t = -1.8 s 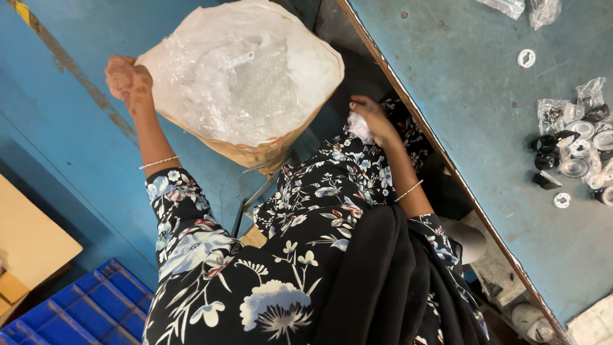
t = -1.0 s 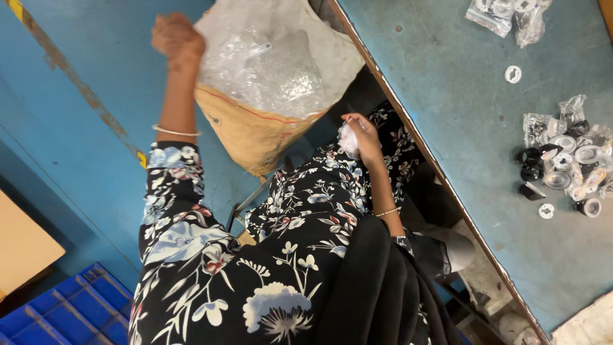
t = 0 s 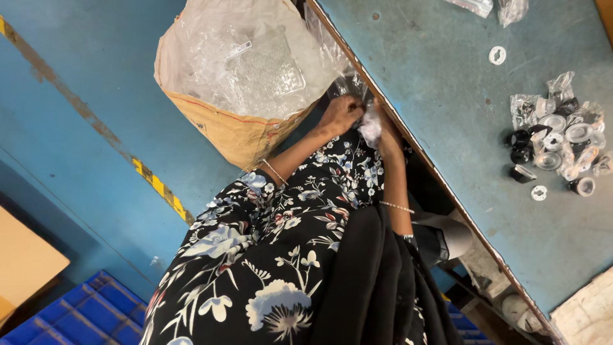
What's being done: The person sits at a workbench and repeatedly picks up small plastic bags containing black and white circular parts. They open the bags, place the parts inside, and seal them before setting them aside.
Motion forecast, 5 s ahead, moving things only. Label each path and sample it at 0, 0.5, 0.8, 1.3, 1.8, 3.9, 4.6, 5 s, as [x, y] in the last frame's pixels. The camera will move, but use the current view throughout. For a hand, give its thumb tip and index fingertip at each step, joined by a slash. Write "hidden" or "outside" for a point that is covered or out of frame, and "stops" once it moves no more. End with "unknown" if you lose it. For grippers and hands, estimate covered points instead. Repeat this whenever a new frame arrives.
crumpled wad of plastic bags: [370, 127] [360, 140] [350, 146] [349, 131] [331, 92] hidden hidden hidden
small clear zip bag of parts: [512, 11] [512, 11] [512, 11] [512, 11] [512, 11] [498, 28] [487, 160] [486, 171]
left hand: [357, 109]/[359, 109] [329, 31]/[297, 26] [314, 7]/[314, 19] [326, 103]/[326, 116] [312, 102]/[314, 118] [466, 8]/[465, 7] [471, 191]/[470, 188] [464, 201]/[462, 195]
right hand: [372, 109]/[367, 109] [356, 118]/[353, 117] [343, 129]/[340, 127] [350, 106]/[340, 99] [337, 77]/[340, 89] [443, 231]/[440, 218] [475, 209]/[475, 199] [482, 203]/[468, 204]

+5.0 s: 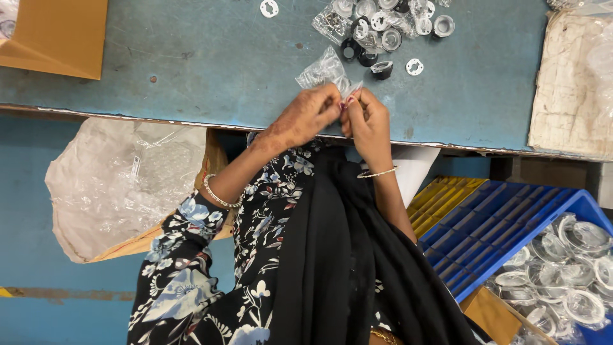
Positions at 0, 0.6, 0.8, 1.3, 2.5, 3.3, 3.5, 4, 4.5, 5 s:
small clear zip bag of parts: [328, 75] [355, 60] [363, 32] outside [453, 61] [360, 143] [354, 149] [349, 162] [335, 171] [335, 168]
small clear zip bag of parts: hidden hidden outside outside outside [354, 104] [350, 104] [332, 118] [350, 138] [336, 122]
left hand: [339, 109]/[335, 106] [336, 58]/[326, 58] [340, 15]/[334, 30] outside outside [338, 108]/[341, 87] [326, 94]/[333, 83] [318, 106]/[319, 103] [332, 111]/[327, 116] [309, 89]/[299, 87]
right hand: [350, 98]/[345, 108] [368, 87]/[344, 82] [398, 67]/[376, 54] outside outside/[463, 4] [353, 76]/[348, 95] [343, 83]/[336, 98] [331, 102]/[329, 115] [345, 96]/[339, 117] [336, 118]/[343, 134]

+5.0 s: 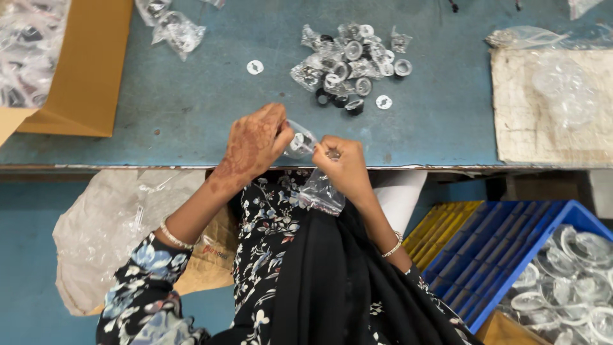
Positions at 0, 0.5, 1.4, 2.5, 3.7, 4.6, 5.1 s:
small clear zip bag of parts: [322, 194] [373, 178] [401, 60] [379, 144] hidden hidden hidden
small clear zip bag of parts: [300, 141] [343, 87] [399, 11] hidden hidden hidden hidden
small clear zip bag of parts: [179, 32] [179, 32] [197, 28] [294, 100] [301, 143] [315, 142] [308, 148]
left hand: [289, 124]/[280, 123] [321, 79]/[318, 91] [209, 40]/[191, 17] [261, 86]/[277, 87] [315, 144]/[311, 141] [325, 141]/[315, 138] [311, 125]/[305, 104]
right hand: [316, 148]/[325, 162] [372, 108]/[344, 120] outside/[438, 2] [392, 138]/[393, 138] [321, 146]/[317, 145] [330, 139]/[329, 149] [334, 141]/[328, 151]

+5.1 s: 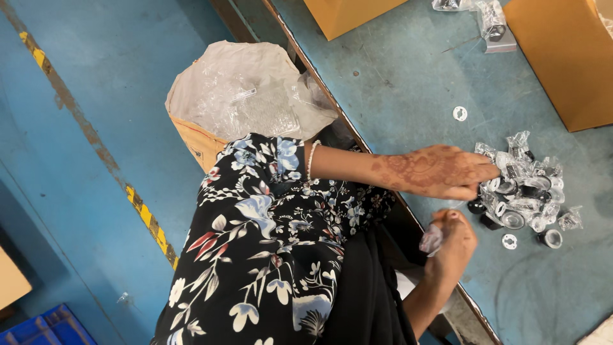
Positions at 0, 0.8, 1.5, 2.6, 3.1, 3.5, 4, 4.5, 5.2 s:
small clear zip bag of parts: [458, 204] [563, 173] [570, 167] [541, 205] [564, 192] [568, 203] [541, 187] [536, 299] [451, 268]
small clear zip bag of parts: [491, 21] [491, 21] [491, 21] [491, 21] hidden hidden hidden [468, 21] [460, 109]
left hand: [474, 193]/[488, 176] [523, 158]/[534, 158] [541, 167]/[549, 145] [447, 43]/[451, 7] unknown
right hand: [455, 215]/[439, 213] [605, 198]/[597, 196] [593, 180]/[588, 180] [584, 191]/[573, 195] [579, 211]/[585, 203] [588, 217]/[590, 210] [564, 208]/[563, 201] [608, 330]/[572, 309] [430, 255]/[453, 269]

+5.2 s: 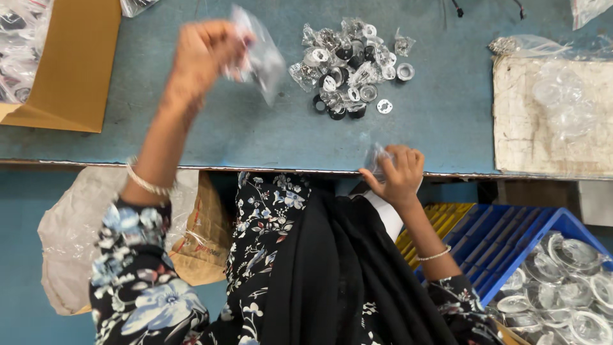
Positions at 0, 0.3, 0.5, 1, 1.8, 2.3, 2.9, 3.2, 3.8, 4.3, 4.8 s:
small clear zip bag of parts: [379, 160] [397, 167] [400, 163] [366, 162] hidden hidden hidden hidden hidden hidden hidden
small clear zip bag of parts: [257, 56] [296, 130] [323, 137] [330, 130] [337, 151] [332, 148] [367, 74] [351, 49] [344, 32] [369, 19] [547, 128]
small clear zip bag of parts: [137, 6] [137, 6] [137, 6] [137, 6] [137, 6] [137, 6] [137, 6] [137, 6] [137, 6] [137, 6] [199, 46]
left hand: [245, 41]/[249, 44] [295, 125]/[303, 120] [323, 137]/[330, 135] [338, 145]/[344, 144] [327, 158]/[318, 153] [323, 137]/[321, 102] [329, 71]/[333, 55] [309, 67]/[318, 47] [319, 66]/[318, 36] [312, 53]/[309, 57] unknown
right hand: [358, 168]/[381, 159] [401, 150]/[404, 167] [404, 153]/[409, 161] [345, 151]/[352, 148] [352, 159]/[357, 161] [349, 155]/[351, 159] [399, 75]/[389, 79] [376, 40]/[378, 37] [368, 21]/[367, 17] [421, 11]/[416, 14] [577, 154]/[569, 158]

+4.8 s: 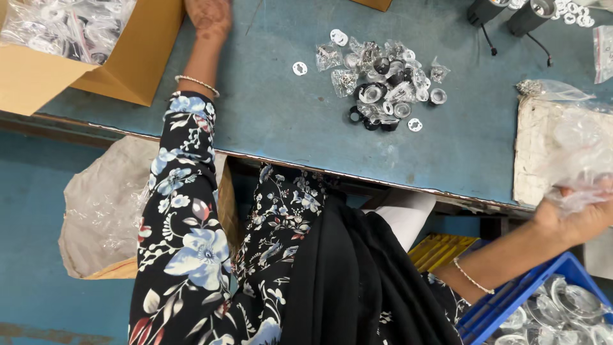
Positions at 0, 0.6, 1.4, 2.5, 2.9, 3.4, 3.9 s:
small clear zip bag of parts: [579, 158] [366, 189] [340, 188] [337, 194] [347, 191] [362, 146] hidden
small clear zip bag of parts: [276, 49] [346, 110] [336, 143] [327, 150] [338, 145] [362, 82] [365, 46]
right hand: [609, 186]/[600, 190] [373, 142]/[363, 139] [343, 156]/[342, 148] [339, 164]/[342, 171] [352, 160]/[352, 165] [385, 107]/[371, 112] [383, 43]/[388, 41]

